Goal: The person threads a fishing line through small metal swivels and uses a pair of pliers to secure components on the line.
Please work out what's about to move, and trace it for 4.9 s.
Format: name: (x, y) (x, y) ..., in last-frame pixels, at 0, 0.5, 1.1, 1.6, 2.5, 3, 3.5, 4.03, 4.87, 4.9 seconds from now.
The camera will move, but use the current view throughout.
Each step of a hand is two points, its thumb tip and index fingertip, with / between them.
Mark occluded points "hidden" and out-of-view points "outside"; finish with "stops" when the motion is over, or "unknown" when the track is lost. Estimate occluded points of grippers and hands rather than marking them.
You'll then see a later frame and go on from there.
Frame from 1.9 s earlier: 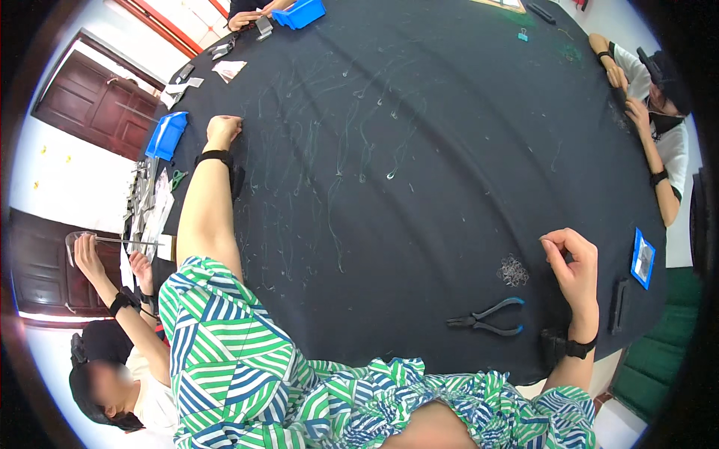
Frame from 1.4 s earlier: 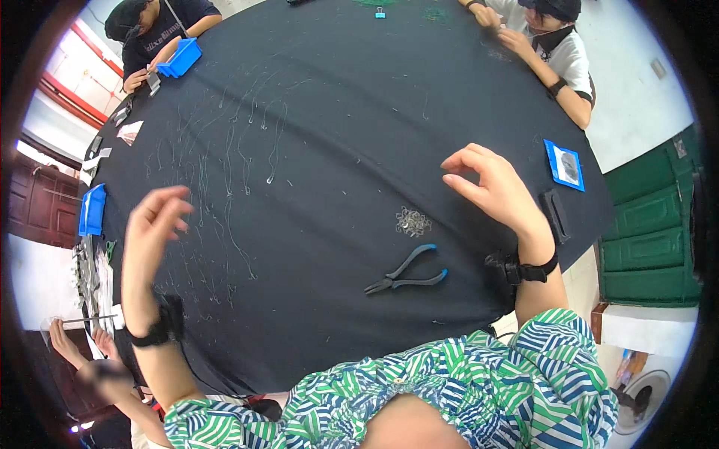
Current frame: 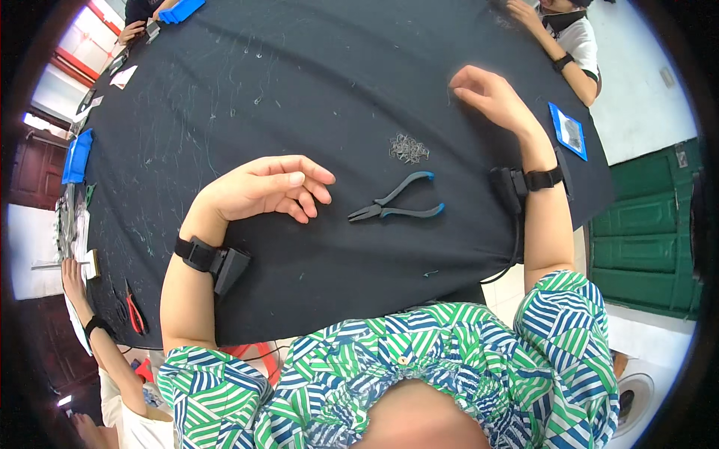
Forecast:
thin green fishing line: hidden hidden hidden hidden (450, 101) (387, 140) (366, 147) (361, 153) (365, 165) (364, 167)
left hand: (304, 177)/(329, 183) (292, 164)/(321, 169) (299, 165)/(325, 172) (300, 162)/(328, 171) (297, 174)/(326, 185) (360, 162)/(365, 139) (360, 162)/(357, 146) (340, 145)/(339, 150) (348, 163)/(341, 165) (351, 169)/(345, 170)
right hand: (462, 90)/(458, 85) (458, 100)/(455, 92) (466, 99)/(461, 90) (466, 104)/(469, 99) (456, 96)/(456, 95) (393, 137)/(391, 142) (373, 147)/(367, 159) (371, 164)/(375, 169) (386, 162)/(386, 153) (384, 153)/(385, 146)

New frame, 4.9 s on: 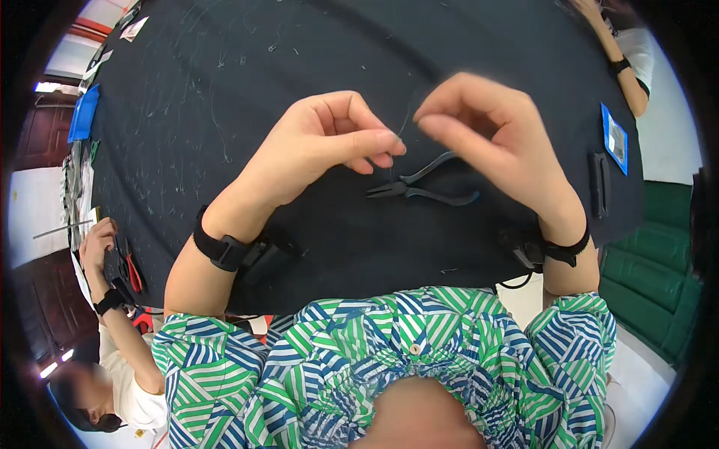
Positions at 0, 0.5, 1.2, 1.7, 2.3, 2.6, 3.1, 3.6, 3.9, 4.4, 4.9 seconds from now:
thin green fishing line: (400, 137) (396, 169) (394, 166) (390, 161) (382, 173) (381, 176) (393, 158) (406, 149) (390, 130) (407, 136) (405, 130)
left hand: (385, 137)/(377, 137) (394, 141)/(386, 143) (389, 124)/(386, 123) (354, 93)/(361, 94) (360, 177)/(361, 167) (365, 171)/(360, 163) (394, 129)/(387, 136) (390, 120)/(415, 125) (340, 158)/(314, 167) (407, 149)/(412, 118) (397, 137)/(400, 138)
right hand: (429, 126)/(429, 117) (420, 152)/(423, 145) (419, 142)/(421, 135) (432, 133)/(435, 129) (403, 168)/(406, 161) (393, 168)/(396, 160) (402, 144)/(401, 136) (422, 152)/(431, 149) (452, 127)/(457, 125) (436, 139)/(444, 131) (430, 134)/(440, 129)

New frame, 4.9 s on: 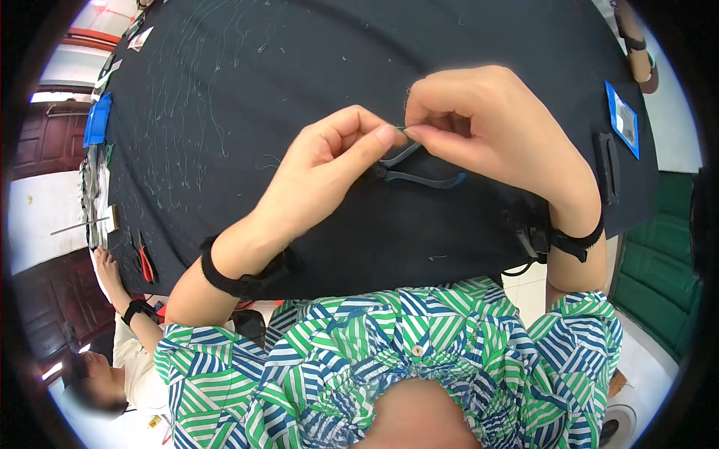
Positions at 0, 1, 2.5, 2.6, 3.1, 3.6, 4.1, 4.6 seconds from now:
thin green fishing line: (399, 129) (376, 132) (361, 169) (364, 169) stops
small metal fishing hook: hidden hidden (432, 118) (424, 116) (420, 122) (413, 105) (404, 99) (402, 103)
gray pliers with blue-tipped handles: (402, 169) (402, 169) (436, 194) stops
left hand: (391, 136)/(397, 138) (384, 81)/(394, 87) (382, 99)/(390, 109) (380, 97)/(389, 106) (377, 93)/(387, 102) (377, 92)/(383, 100) (393, 109)/(393, 116) (393, 105)/(393, 113)
right hand: (424, 132)/(435, 126) (425, 130)/(433, 115) (448, 120)/(447, 113) (438, 117)/(439, 110) (436, 118)/(440, 110) (427, 105)/(432, 96) (422, 98)/(427, 88) (416, 104)/(422, 94)

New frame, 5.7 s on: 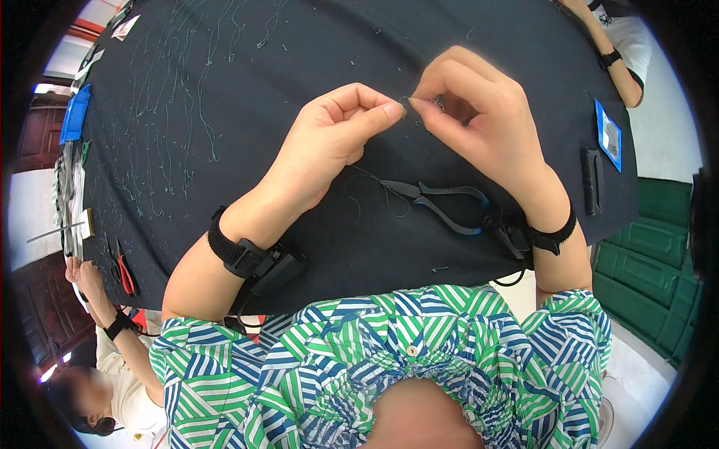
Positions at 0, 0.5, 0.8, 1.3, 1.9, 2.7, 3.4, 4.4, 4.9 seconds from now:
thin green fishing line: (364, 172) (362, 172) (361, 171) (363, 171) (365, 171) (365, 171) (365, 171) (376, 122) (420, 87)
small metal fishing hook: (406, 100) (400, 117) (403, 118) (399, 110) (398, 112) (401, 111) (399, 113) (369, 82) (374, 96)
left hand: (393, 105)/(396, 113) (393, 105)/(396, 109) (392, 104)/(397, 111) (391, 102)/(398, 112) (392, 105)/(397, 116) (395, 111)/(396, 114) (392, 112)/(391, 117) (360, 77)/(359, 93) (366, 96)/(369, 102)
right hand: (425, 105)/(434, 100) (418, 123)/(426, 119) (422, 125)/(431, 116) (415, 119)/(420, 109) (405, 127)/(416, 101) (422, 116)/(424, 109) (423, 120)/(423, 104) (409, 120)/(412, 138) (545, 44)/(544, 70)

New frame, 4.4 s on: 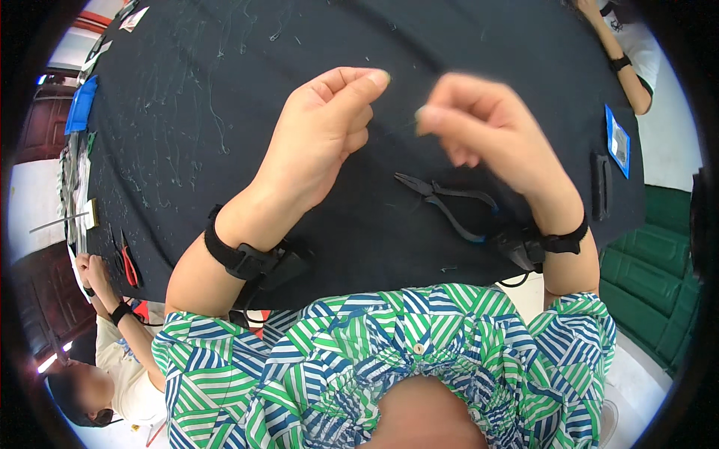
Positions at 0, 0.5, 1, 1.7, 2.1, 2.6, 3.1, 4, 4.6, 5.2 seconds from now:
thin green fishing line: (393, 118) (438, 85) (394, 135) (417, 134) (423, 132) (420, 139) (414, 143) (407, 151) (406, 108) (411, 108)
small metal fishing hook: (388, 77) (390, 92) (396, 103) (410, 113) (415, 114) (416, 116) (413, 115) (416, 112) (405, 105) (408, 107)
left hand: (378, 72)/(377, 88) (383, 92)/(385, 98) (396, 104)/(393, 108) (405, 112)/(406, 114) (408, 114)/(413, 113) (411, 116)/(413, 115) (407, 115)/(409, 117) (409, 112)/(413, 111) (397, 106)/(398, 111) (400, 106)/(399, 112)
right hand: (427, 117)/(429, 135) (562, 48)/(562, 74) (461, 90)/(448, 71) (441, 108)/(443, 103) (440, 110)/(440, 102) (439, 116)/(437, 110) (439, 119)/(439, 111) (435, 114)/(436, 113) (431, 125)/(435, 110) (429, 118)/(433, 109)

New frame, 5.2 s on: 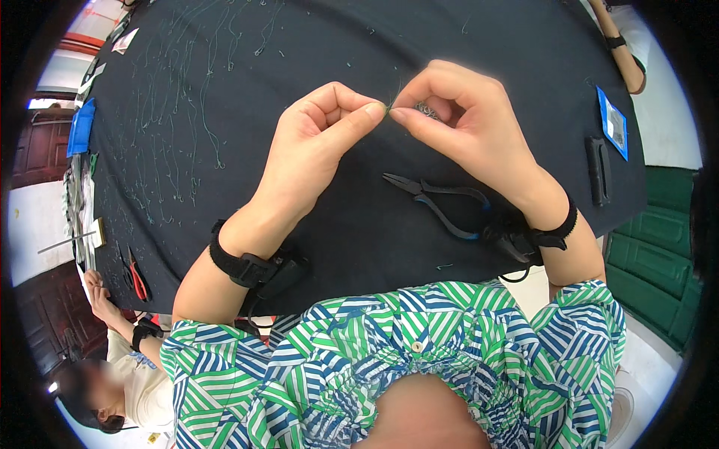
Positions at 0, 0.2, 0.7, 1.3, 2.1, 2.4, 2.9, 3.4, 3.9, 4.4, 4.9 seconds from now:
thin green fishing line: (389, 109) (390, 109) (386, 107) (386, 109) (382, 112) (380, 118) (381, 118) (381, 118) (371, 115) (381, 112) (370, 111)
small metal fishing hook: (385, 109) (387, 109) (386, 111) (384, 108) (373, 97) (377, 102) (380, 105) (380, 103) (369, 98) (377, 98) (372, 94)
left hand: (377, 109)/(377, 114) (381, 110)/(381, 114) (381, 111)/(384, 117) (376, 107)/(379, 112) (362, 98)/(366, 102) (367, 102)/(371, 105) (373, 108)/(374, 112) (370, 104)/(377, 108) (357, 94)/(362, 96) (363, 97)/(373, 103) (358, 92)/(367, 99)
right hand: (407, 117)/(411, 108) (407, 115)/(414, 106) (409, 119)/(405, 101) (392, 110)/(386, 112) (398, 98)/(391, 94) (387, 123)/(382, 115) (399, 110)/(394, 100) (385, 111)/(384, 114) (386, 123)/(390, 124) (387, 97)/(377, 97) (376, 117)/(372, 118)

